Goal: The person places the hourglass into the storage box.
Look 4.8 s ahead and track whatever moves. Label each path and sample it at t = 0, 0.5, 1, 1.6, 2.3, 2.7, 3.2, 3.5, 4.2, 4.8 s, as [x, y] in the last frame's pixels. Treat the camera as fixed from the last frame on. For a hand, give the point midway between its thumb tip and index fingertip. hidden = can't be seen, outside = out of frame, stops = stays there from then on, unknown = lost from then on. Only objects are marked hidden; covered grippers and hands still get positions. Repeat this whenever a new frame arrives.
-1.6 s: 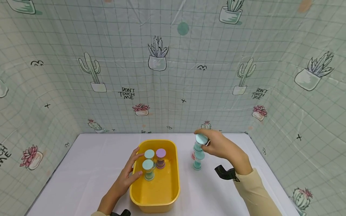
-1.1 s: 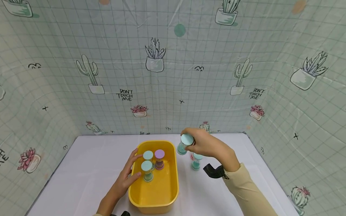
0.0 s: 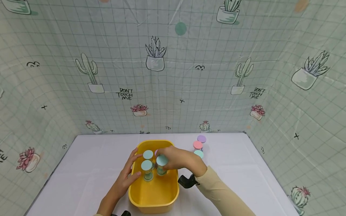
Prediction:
right hand: [161, 163] [159, 166] [159, 167] [159, 167] [158, 168] [157, 168] [158, 167] [157, 166] [158, 164] [173, 146]

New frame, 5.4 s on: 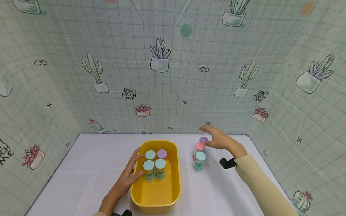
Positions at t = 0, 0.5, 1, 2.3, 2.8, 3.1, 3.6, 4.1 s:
purple hourglass: [203, 142] [203, 142] [204, 142] [204, 143] [206, 142] [208, 137] [201, 131] [184, 137]
right hand: [203, 135] [205, 140] [203, 142] [202, 142] [204, 140] [207, 133] [200, 128] [183, 135]

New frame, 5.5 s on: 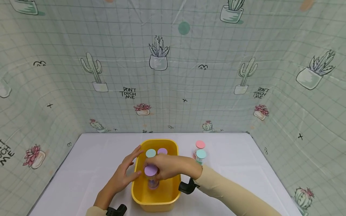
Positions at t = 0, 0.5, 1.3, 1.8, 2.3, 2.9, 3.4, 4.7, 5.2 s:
purple hourglass: [152, 176] [149, 180] [150, 183] [148, 182] [150, 180] stops
pink hourglass: [199, 148] [199, 148] [199, 148] [199, 148] [199, 148] [199, 148] [199, 148] [201, 141] [197, 138]
right hand: [151, 174] [150, 179] [151, 182] [147, 179] [149, 178] [172, 152] [204, 140] [201, 138] [198, 134]

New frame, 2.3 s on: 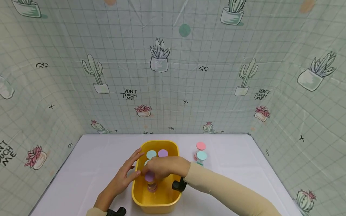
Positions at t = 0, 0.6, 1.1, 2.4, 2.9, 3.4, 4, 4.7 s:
pink hourglass: [200, 149] [200, 149] [200, 149] [202, 143] [198, 139] [187, 141] [168, 157] [164, 174]
right hand: [149, 179] [172, 153] [204, 141] [202, 139] [199, 135] [187, 138] [168, 154] [164, 172]

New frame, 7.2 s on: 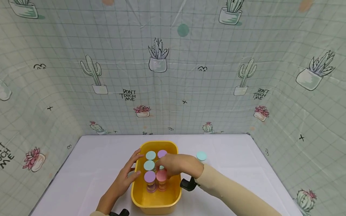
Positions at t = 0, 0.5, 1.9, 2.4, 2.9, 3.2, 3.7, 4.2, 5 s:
right hand: [164, 174] [184, 146] [199, 158] [199, 157] [199, 154] [199, 155] [199, 156] [196, 151] [183, 147]

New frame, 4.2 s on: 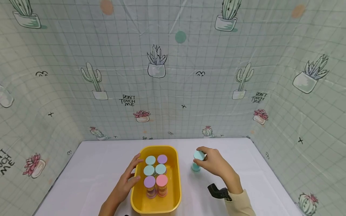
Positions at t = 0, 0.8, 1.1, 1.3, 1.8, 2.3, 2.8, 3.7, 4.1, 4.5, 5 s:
teal hourglass: [198, 161] [184, 154] [174, 159] [166, 165] [157, 178] [154, 186] [151, 195] [150, 201] [148, 202] stops
right hand: [196, 155] [182, 151] [173, 158] [165, 164] [158, 175] [155, 184] [153, 192] [152, 200] [150, 200] [148, 199] [147, 197]

